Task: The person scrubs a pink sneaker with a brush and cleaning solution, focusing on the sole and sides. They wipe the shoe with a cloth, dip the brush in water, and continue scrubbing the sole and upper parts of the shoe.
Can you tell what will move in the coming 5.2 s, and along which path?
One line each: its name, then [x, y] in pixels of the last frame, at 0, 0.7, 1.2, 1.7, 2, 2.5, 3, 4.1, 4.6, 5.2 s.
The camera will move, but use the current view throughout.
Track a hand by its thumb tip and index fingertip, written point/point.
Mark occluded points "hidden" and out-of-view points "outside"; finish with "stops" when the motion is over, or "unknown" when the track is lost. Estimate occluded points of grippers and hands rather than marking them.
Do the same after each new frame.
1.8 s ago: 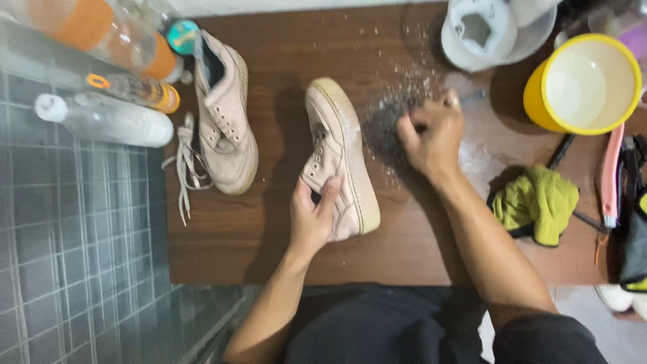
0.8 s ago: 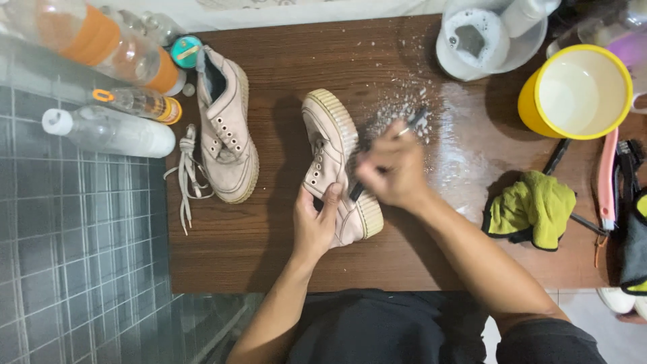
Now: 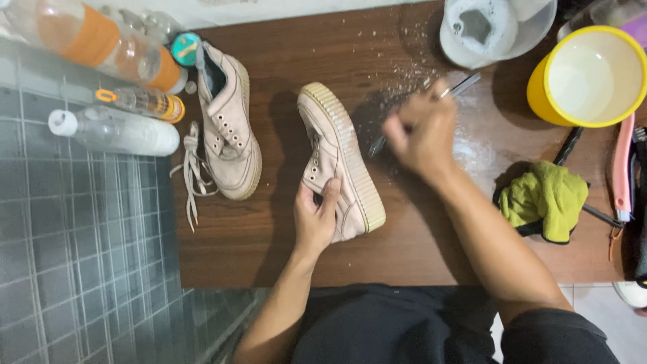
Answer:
pink sneaker: [340, 162] [336, 159] [339, 159] [343, 163] [340, 163] [326, 167] [328, 168] [312, 165] [313, 164] [314, 169]
black scrubbing brush: [423, 113] [379, 155] [438, 115] [480, 23] outside [431, 102] [384, 146] [394, 92] [359, 130] [364, 130]
left hand: [337, 182]/[327, 165] [335, 181]/[324, 164] [336, 180]/[324, 162] [332, 177]/[305, 136] [337, 150]/[304, 123] [291, 88]/[309, 73] [311, 89]/[330, 97] [281, 91]/[301, 97] [283, 87]/[302, 92] [301, 90]/[318, 99]
right hand: [394, 114]/[406, 135] [351, 173]/[365, 180] [401, 111]/[416, 134] [513, 29]/[512, 19] outside [414, 107]/[407, 107] [352, 149]/[374, 165] [373, 88]/[385, 111] [338, 130]/[352, 149] [338, 137]/[355, 157]

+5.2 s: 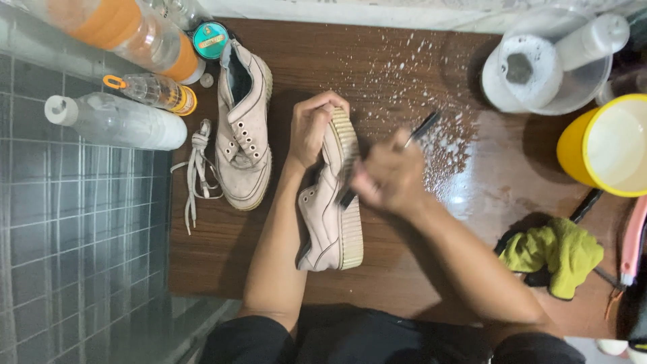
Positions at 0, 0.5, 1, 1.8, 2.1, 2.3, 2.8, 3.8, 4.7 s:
black scrubbing brush: [390, 160] [391, 166] [406, 154] [396, 141] [385, 144] [397, 123] [395, 111] [394, 85] [514, 111]
right hand: [362, 163]/[376, 185] [358, 166]/[371, 187] [379, 151]/[389, 174] [362, 149]/[375, 166] [348, 155]/[367, 172] [365, 131]/[383, 150] [360, 124]/[384, 145] [358, 95]/[378, 118] [477, 104]/[478, 102]

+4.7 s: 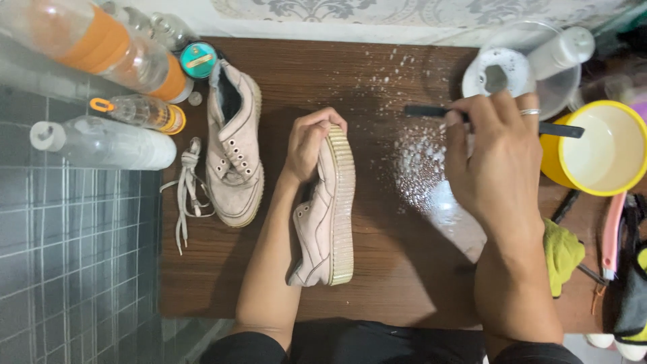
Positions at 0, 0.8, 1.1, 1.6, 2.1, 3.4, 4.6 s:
black scrubbing brush: [492, 121] [520, 86] [558, 85] [356, 135] [369, 133] [493, 129] [543, 93]
black scrubbing brush: [564, 206] [564, 206] [564, 206] [564, 206] [564, 206] [564, 206] [602, 196]
left hand: [327, 125]/[343, 137] [327, 124]/[345, 136] [328, 122]/[344, 137] [336, 138]/[343, 138] [333, 125]/[350, 132] [331, 127]/[350, 135] [324, 124]/[338, 133]
right hand: [458, 116]/[459, 114] [538, 95]/[519, 83] [576, 81]/[573, 93] [323, 154]/[344, 166] [335, 155]/[359, 166] [462, 110]/[475, 132] [577, 214]/[577, 216]

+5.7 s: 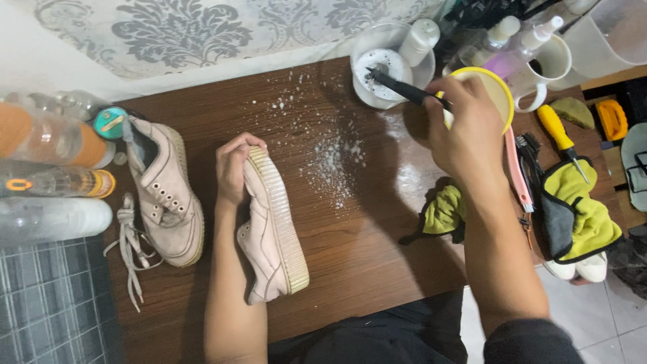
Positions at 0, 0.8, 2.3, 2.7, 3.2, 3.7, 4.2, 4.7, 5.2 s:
black scrubbing brush: [414, 94] [328, 109] [286, 155] [294, 192] [309, 214] [326, 222] [343, 193] [332, 246] [326, 228]
left hand: [247, 148]/[265, 151] [254, 148]/[274, 158] [249, 151]/[270, 159] [246, 150]/[270, 161] [254, 153]/[275, 160] [256, 151]/[277, 158] stops
right hand: [429, 100]/[429, 89] [351, 110]/[330, 101] [267, 191]/[279, 162] [273, 228]/[290, 208] [293, 250]/[303, 225] [299, 248]/[317, 227] [323, 207]/[340, 189] [306, 265]/[321, 245] [301, 245]/[317, 225]

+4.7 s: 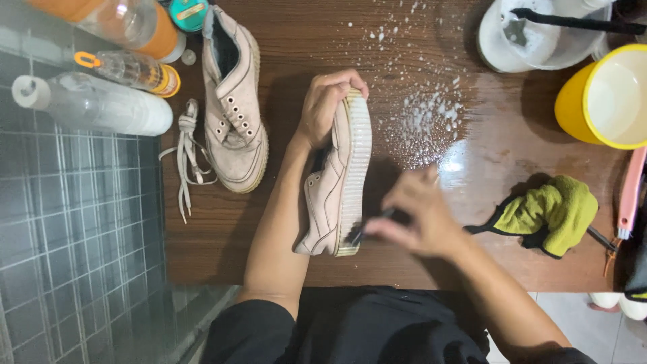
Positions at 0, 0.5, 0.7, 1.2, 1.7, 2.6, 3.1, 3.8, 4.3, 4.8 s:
black scrubbing brush: [392, 214] [391, 193] [412, 149] [412, 105] [421, 58] [383, 156] [380, 175] [412, 166] [570, 48] [567, 50]
lime green cloth: [549, 212] [549, 212] [549, 212] [549, 212] [549, 212] [549, 212] [549, 212] [549, 212] [549, 212] [566, 225]
left hand: [351, 87]/[368, 100] [349, 89]/[366, 98] [348, 84]/[366, 94] [344, 88]/[361, 105] [346, 86]/[362, 105] [343, 88]/[363, 103] [348, 87]/[365, 105] [351, 89]/[370, 99] [335, 82]/[354, 94] [320, 83]/[343, 90]
right hand: [365, 228]/[385, 211] [365, 205]/[386, 188] [389, 159]/[418, 143] [386, 125]/[407, 103] [387, 88]/[415, 67] [361, 201]/[375, 170] [360, 218]/[371, 190] [384, 176]/[406, 160] [585, 77]/[584, 33] [520, 209]/[576, 193]

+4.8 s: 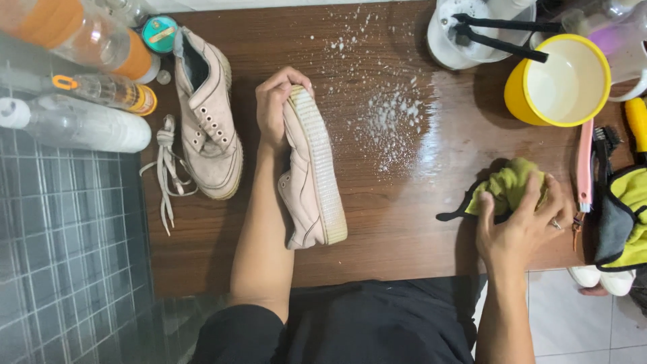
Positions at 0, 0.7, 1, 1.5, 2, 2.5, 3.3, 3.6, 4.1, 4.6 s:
pink sneaker: [311, 170] [318, 173] [313, 171] [315, 175] [315, 182] [314, 183] [319, 193] [317, 187] [319, 183] [313, 198]
lime green cloth: [508, 189] [425, 200] [340, 201] [355, 181] [347, 148] [339, 85] [321, 112] [339, 165] [368, 194] [399, 241]
left hand: [288, 89]/[311, 94] [286, 88]/[310, 96] [288, 90]/[311, 100] [288, 90]/[311, 100] [298, 92]/[326, 104] [258, 109]/[302, 62] [268, 115]/[314, 56] [265, 102]/[308, 63] [276, 97]/[318, 64] [233, 107]/[295, 86]
right hand: [486, 193]/[533, 173] [448, 210]/[468, 197] [337, 199]/[351, 183] [363, 179]/[370, 164] [346, 158]/[346, 146] [382, 102]/[360, 75] [316, 136]/[305, 107] [343, 193]/[330, 173] [371, 206]/[394, 162] [424, 240]/[413, 208]

